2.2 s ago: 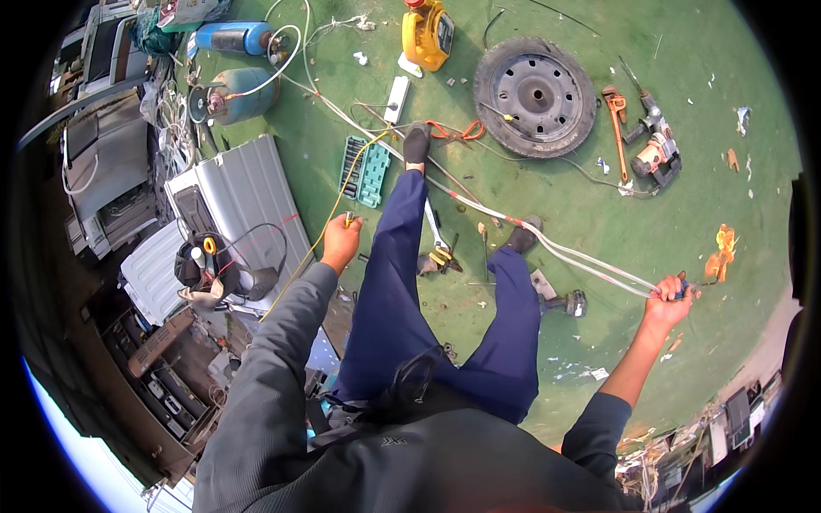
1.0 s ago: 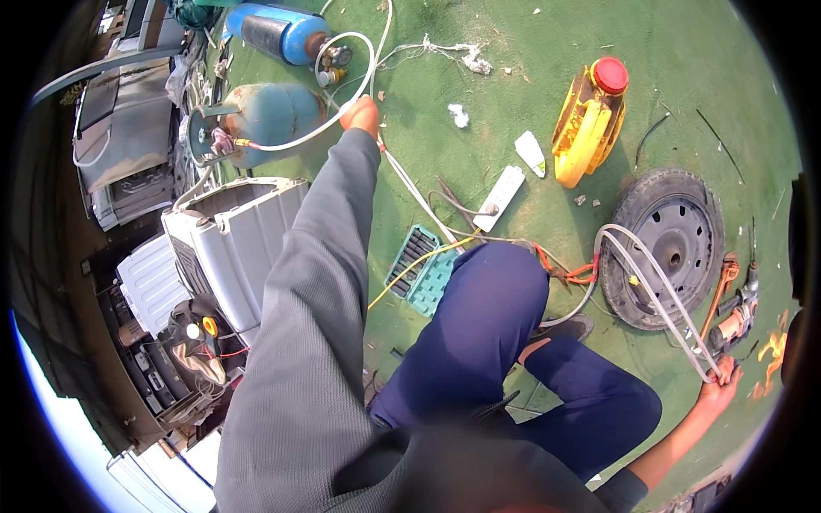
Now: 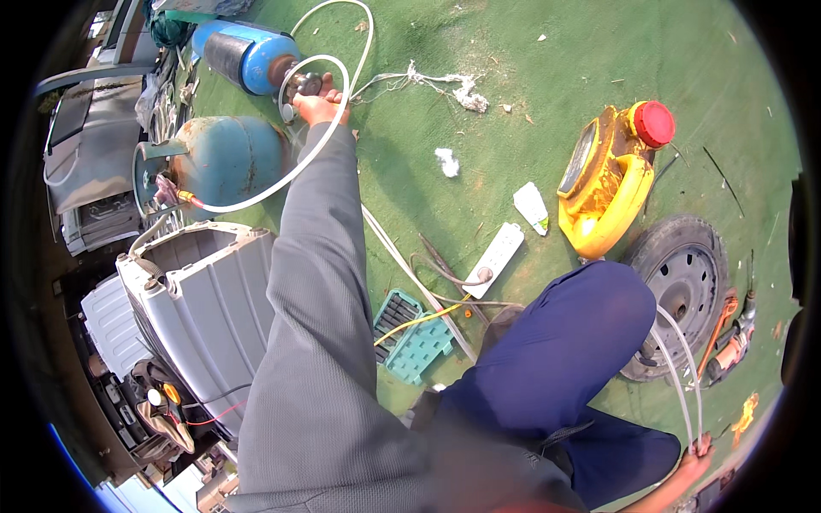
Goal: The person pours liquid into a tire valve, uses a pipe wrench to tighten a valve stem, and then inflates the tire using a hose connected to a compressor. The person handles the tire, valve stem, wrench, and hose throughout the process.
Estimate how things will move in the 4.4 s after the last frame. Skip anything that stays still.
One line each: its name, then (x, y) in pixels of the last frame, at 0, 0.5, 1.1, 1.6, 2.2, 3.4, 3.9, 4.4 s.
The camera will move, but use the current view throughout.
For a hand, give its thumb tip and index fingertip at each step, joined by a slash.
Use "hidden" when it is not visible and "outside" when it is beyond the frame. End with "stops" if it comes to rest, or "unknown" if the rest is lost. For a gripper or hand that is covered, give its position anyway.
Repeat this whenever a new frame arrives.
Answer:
gas torch with blue handle: (707, 444) (713, 432) (709, 392) (720, 343) (748, 331) (672, 373) (660, 365) (650, 349)
white twin gas hoses: (680, 359) (648, 353) (615, 368) (651, 325) (676, 346) (589, 393) (588, 375) (568, 369)
left hand: (288, 91)/(309, 78) (283, 74)/(294, 81) (294, 70)/(303, 71) (734, 350)/(736, 321) (739, 347)/(742, 329) (659, 386)/(660, 365) (655, 376)/(656, 359) (652, 355)/(646, 343)
right hand: (718, 442)/(714, 435) (720, 429)/(715, 416) (711, 396)/(709, 385) (726, 339)/(720, 336) (735, 327)/(730, 313) (663, 367)/(655, 363) (654, 366)/(641, 354) (637, 344)/(634, 338)

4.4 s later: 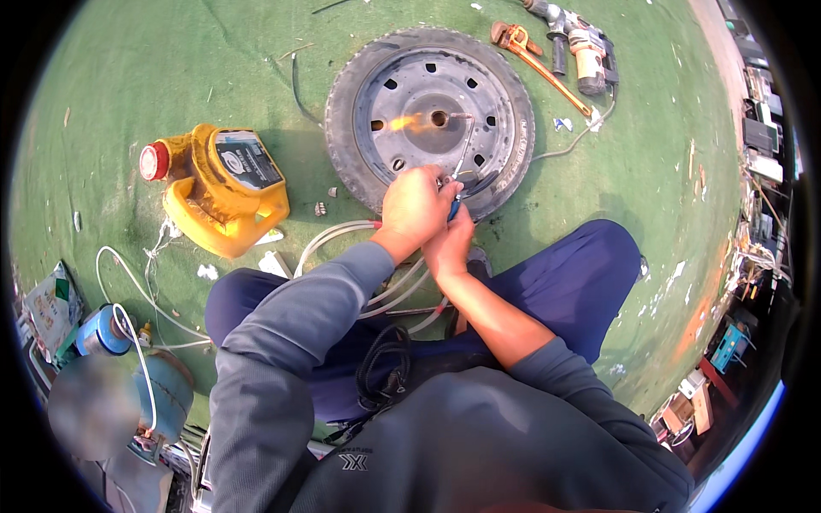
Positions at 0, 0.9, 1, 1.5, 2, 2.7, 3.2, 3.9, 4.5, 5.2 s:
white twin gas hoses: (400, 290) (400, 288) (401, 289) (404, 297) (401, 290) (397, 291) (397, 290) (393, 292) (394, 294) (417, 307)
left hand: (457, 187)/(443, 185) (451, 187)/(438, 186) (450, 190)/(434, 189) (463, 211)/(444, 207) (449, 188)/(429, 191) (445, 189)/(430, 189) (446, 189)/(431, 188) (446, 189)/(431, 188) (426, 213)/(407, 220) (454, 228)/(436, 237)
right hand: (433, 198)/(437, 193) (433, 196)/(426, 201) (436, 195)/(427, 200) (424, 202)/(428, 201) (429, 196)/(426, 201) (433, 196)/(424, 207) (436, 194)/(423, 208) (434, 194)/(426, 211) (431, 199)/(426, 213) (441, 204)/(444, 216)

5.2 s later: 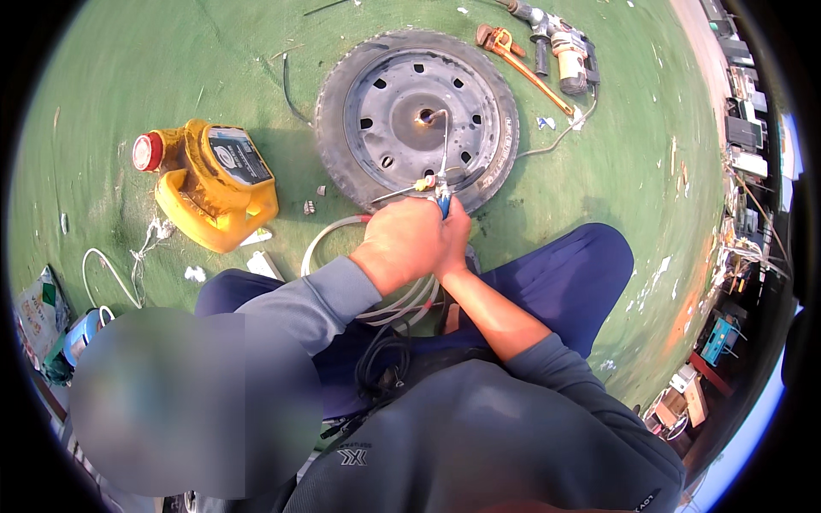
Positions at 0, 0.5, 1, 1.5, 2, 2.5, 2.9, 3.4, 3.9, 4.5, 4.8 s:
white twin gas hoses: (408, 303) (327, 238) stops
left hand: (444, 220)/(426, 230) (458, 243)/(445, 229) (459, 251)/(447, 232) (461, 256)/(457, 206) (459, 253)/(455, 190) (458, 256)/(456, 193) (460, 256)/(454, 192) (459, 252)/(453, 192) (462, 255)/(456, 204) (465, 257)/(456, 222) (466, 256)/(464, 205)
right hand: (430, 200)/(432, 211) (439, 199)/(443, 207) (443, 195)/(444, 185) (446, 191)/(446, 179) (444, 190)/(446, 177) (439, 190)/(441, 177) (431, 193)/(434, 178) (434, 195)/(438, 180) (437, 200)/(440, 185) (441, 205)/(445, 189) (447, 202)/(451, 186)

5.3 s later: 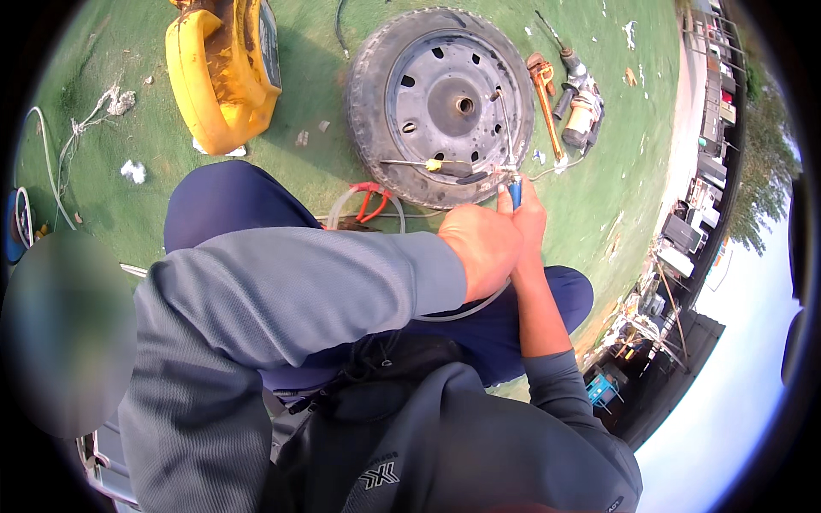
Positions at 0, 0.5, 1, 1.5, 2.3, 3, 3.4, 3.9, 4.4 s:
white twin gas hoses: (470, 310) (493, 308) stops
left hand: (486, 260)/(484, 250) (473, 268)/(470, 262) (474, 269)/(471, 264) (473, 270)/(471, 266) (474, 270)/(471, 265) (474, 273)/(470, 268) stops

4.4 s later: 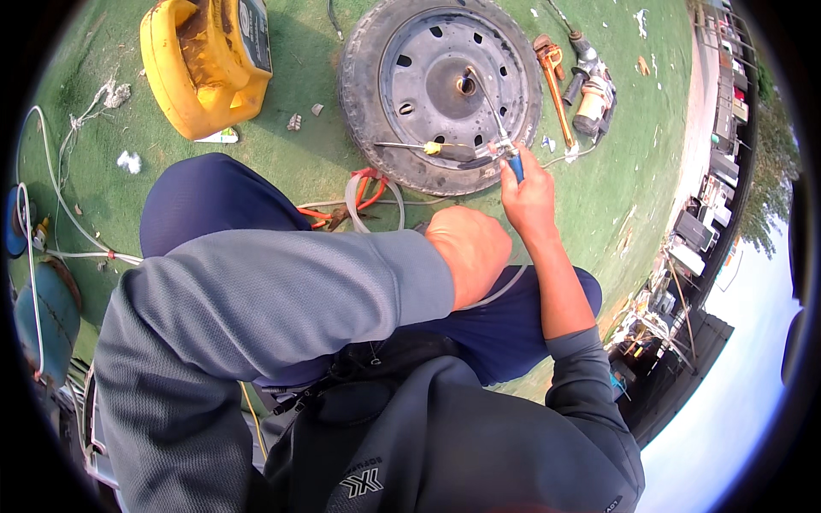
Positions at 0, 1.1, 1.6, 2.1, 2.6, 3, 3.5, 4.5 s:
gas torch with blue handle: (508, 147) (509, 146) (509, 145) (507, 145) (506, 150) (504, 156) (496, 159) (513, 157)
white twin gas hoses: (494, 296) (495, 294) (495, 293) (497, 292) (498, 296) (498, 298) (498, 297) (478, 310)
left hand: (470, 267)/(467, 262) (466, 268)/(464, 263) (466, 269)/(464, 263) (465, 269)/(464, 264) (465, 272)/(463, 266) (466, 272)/(463, 267) (465, 273)/(462, 270) (432, 227)/(431, 222)
right hand: (506, 163)/(514, 145) (507, 162)/(515, 144) (507, 161)/(514, 143) (505, 162)/(513, 144) (506, 169)/(515, 149) (504, 177)/(513, 150) (504, 183)/(509, 153) (511, 177)/(521, 155)

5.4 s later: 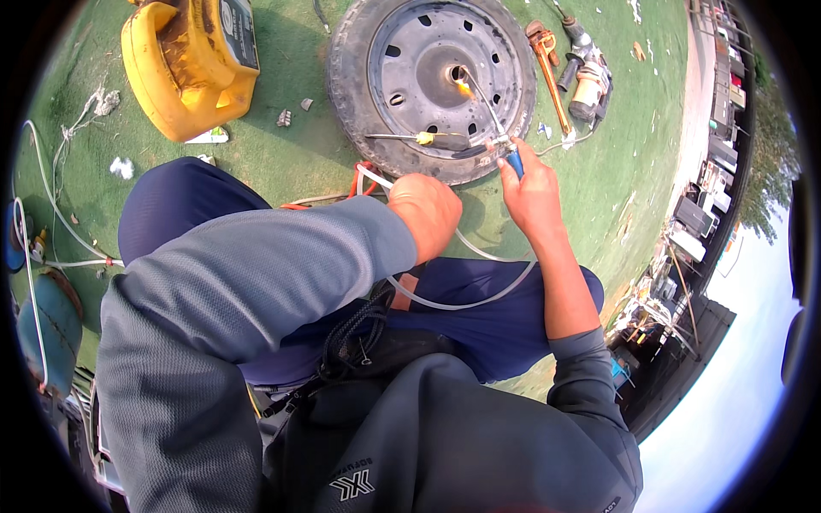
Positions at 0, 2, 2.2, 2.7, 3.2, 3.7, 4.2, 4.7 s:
gas torch with blue handle: (507, 144) (509, 141) (509, 140) (508, 138) (502, 142) (486, 145) (457, 144) (452, 142)
white twin gas hoses: (477, 303) (481, 288) (481, 288) (480, 288) (469, 288) (405, 276) (362, 258) (354, 264)
right hand: (504, 163)/(515, 141) (501, 157)/(506, 145) (502, 156)/(507, 144) (501, 155)/(503, 147) (495, 151)/(496, 166) (474, 150)/(467, 169) (443, 147)/(430, 160) (438, 144)/(429, 161)

